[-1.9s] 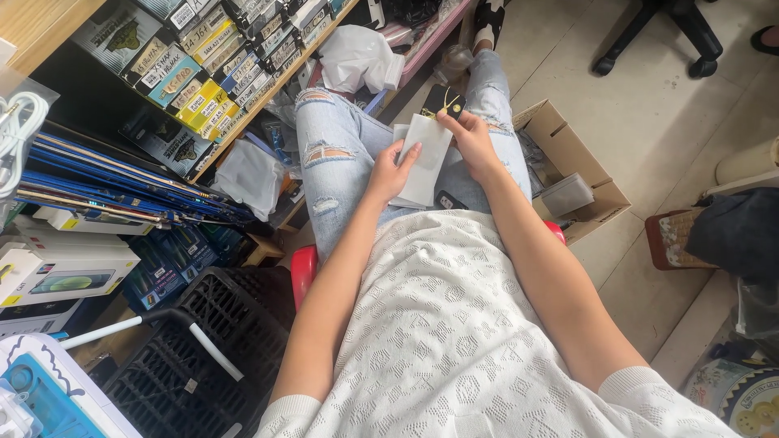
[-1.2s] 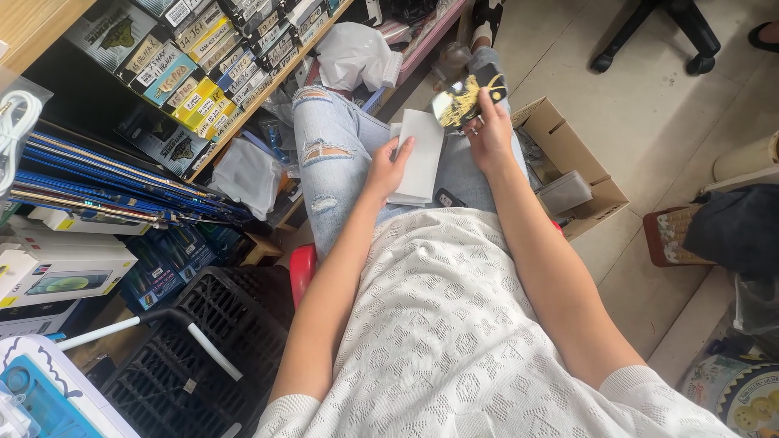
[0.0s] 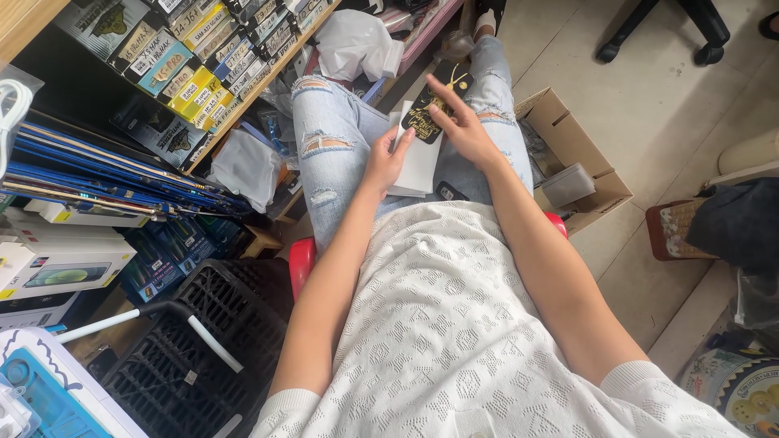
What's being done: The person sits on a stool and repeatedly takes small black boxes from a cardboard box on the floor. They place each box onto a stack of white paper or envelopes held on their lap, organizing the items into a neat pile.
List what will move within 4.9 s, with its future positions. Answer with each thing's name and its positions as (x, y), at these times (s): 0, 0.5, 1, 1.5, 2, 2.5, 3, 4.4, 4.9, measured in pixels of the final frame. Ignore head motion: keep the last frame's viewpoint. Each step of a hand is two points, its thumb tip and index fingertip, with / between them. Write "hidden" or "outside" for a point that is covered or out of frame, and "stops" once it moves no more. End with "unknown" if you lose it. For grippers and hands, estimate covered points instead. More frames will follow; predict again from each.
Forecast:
right hand: (431, 109)/(426, 78) (421, 123)/(403, 110) (438, 97)/(442, 68) (425, 112)/(416, 96) (425, 116)/(416, 88) (426, 114)/(410, 104) (433, 107)/(429, 78) (417, 136)/(398, 123) (449, 94)/(458, 59)

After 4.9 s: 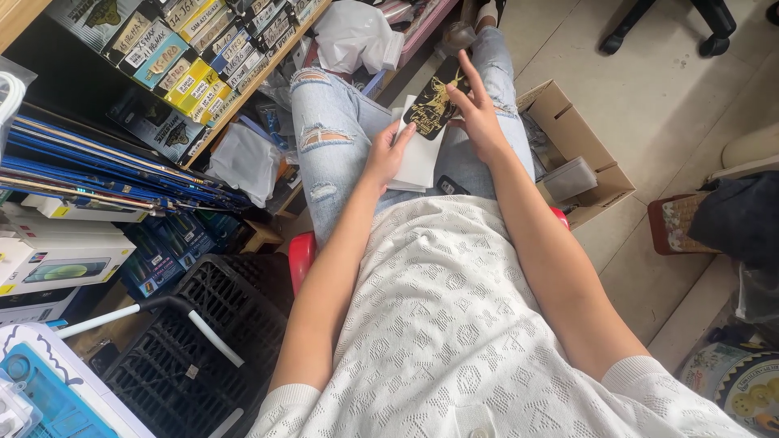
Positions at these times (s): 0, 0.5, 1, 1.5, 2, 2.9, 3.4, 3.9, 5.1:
black phone case with gold design: (438, 100) (435, 91) (437, 99) (425, 87) (434, 94) (412, 81) (428, 95) (429, 86) (436, 101)
left hand: (412, 125)/(423, 123) (412, 124)/(419, 128) (417, 123)/(423, 134) (404, 120)/(413, 127) (408, 122)/(418, 118) (399, 115)/(407, 126) (411, 119)/(418, 129) (408, 119)/(416, 128) (411, 125)/(420, 123)
right hand: (450, 86)/(459, 51) (411, 134)/(400, 106) (435, 95)/(448, 54) (414, 132)/(401, 114) (449, 84)/(463, 51) (424, 109)/(411, 108) (442, 90)/(452, 57) (421, 119)/(410, 102) (433, 101)/(426, 75)

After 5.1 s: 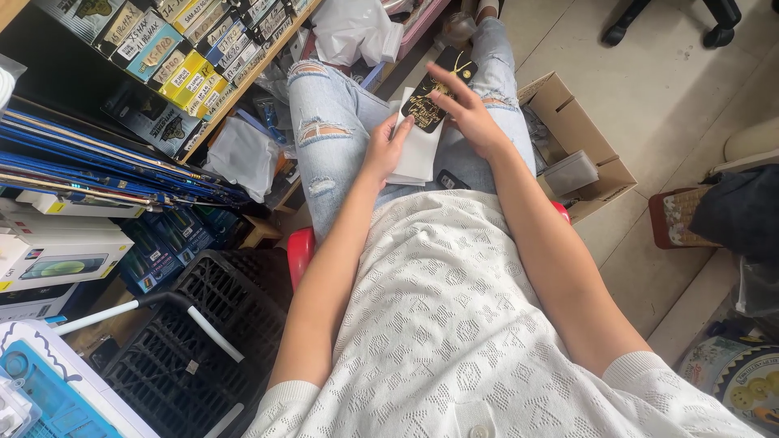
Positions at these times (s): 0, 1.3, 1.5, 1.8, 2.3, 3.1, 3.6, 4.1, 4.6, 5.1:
black phone case with gold design: (436, 94) (424, 82) (416, 73) (415, 74) (434, 87) (439, 89) (456, 67) (456, 65) (439, 81) (433, 87)
left hand: (411, 118)/(420, 117) (398, 112)/(408, 112) (399, 113)/(409, 116) (398, 109)/(405, 121) (409, 115)/(417, 113) (403, 108)/(416, 113) (412, 117)/(421, 120) (413, 119)/(417, 120) (409, 116)/(421, 122) (411, 112)/(420, 121)
right hand: (433, 93)/(425, 67) (423, 110)/(409, 88) (410, 125)/(398, 109) (420, 112)/(412, 113) (444, 85)/(442, 79) (440, 88)/(440, 79) (461, 75)/(464, 72) (461, 73)/(463, 68) (441, 91)/(438, 85) (431, 104)/(441, 60)

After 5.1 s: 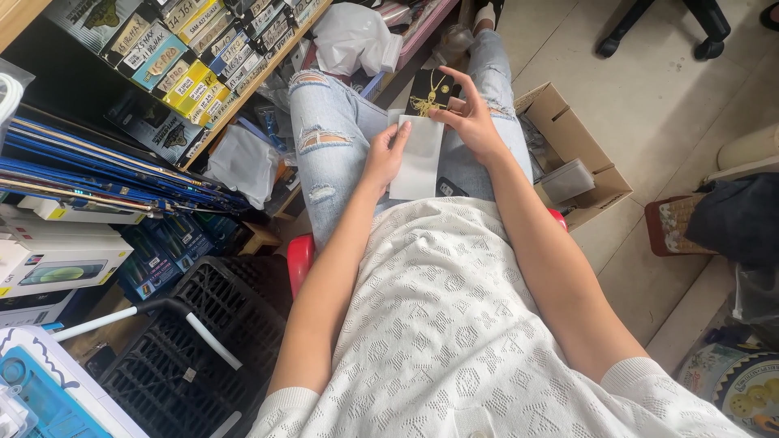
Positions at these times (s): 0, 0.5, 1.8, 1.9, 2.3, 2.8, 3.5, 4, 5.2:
stack of white translucent sleeves: (415, 156) (409, 153) (409, 151) (410, 151) (410, 152) (407, 151) (409, 154) (415, 146) (401, 92)
left hand: (410, 120)/(420, 129) (401, 116)/(412, 126) (400, 120)/(404, 119) (400, 119)/(404, 118) (398, 121)/(407, 121) (395, 120)/(405, 123) (404, 117)/(411, 128) (402, 138)/(408, 159) (394, 72)/(407, 80)
right hand: (430, 112)/(440, 69) (419, 121)/(416, 108) (614, 372)/(614, 389) (590, 324)/(588, 335) (668, 343)/(654, 363) (778, 412)/outside (416, 118)/(423, 113) (425, 111)/(431, 99) (580, 178)/(585, 175)

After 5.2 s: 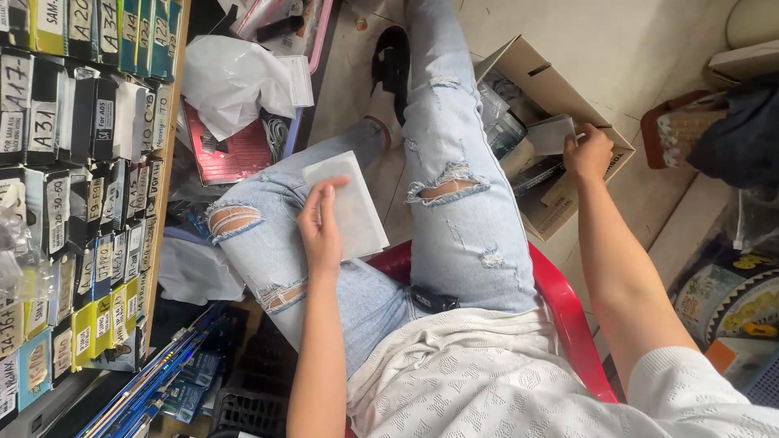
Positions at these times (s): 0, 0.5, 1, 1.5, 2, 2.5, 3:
stack of white translucent sleeves: (347, 206) (351, 202) (345, 206) (333, 208) (304, 187) (301, 175) (305, 135)
left hand: (327, 185)/(347, 179) (337, 182)/(354, 178) (332, 188)/(347, 178) (318, 196)/(332, 182) (284, 170)/(293, 159) (284, 161)/(268, 140) (303, 141)/(313, 154)
right hand: (571, 137)/(575, 130) (567, 138)/(570, 131) (569, 122)/(577, 110) (566, 17)/outside (264, 132)/(266, 115) (289, 132)/(279, 119) (302, 83)/(297, 76)

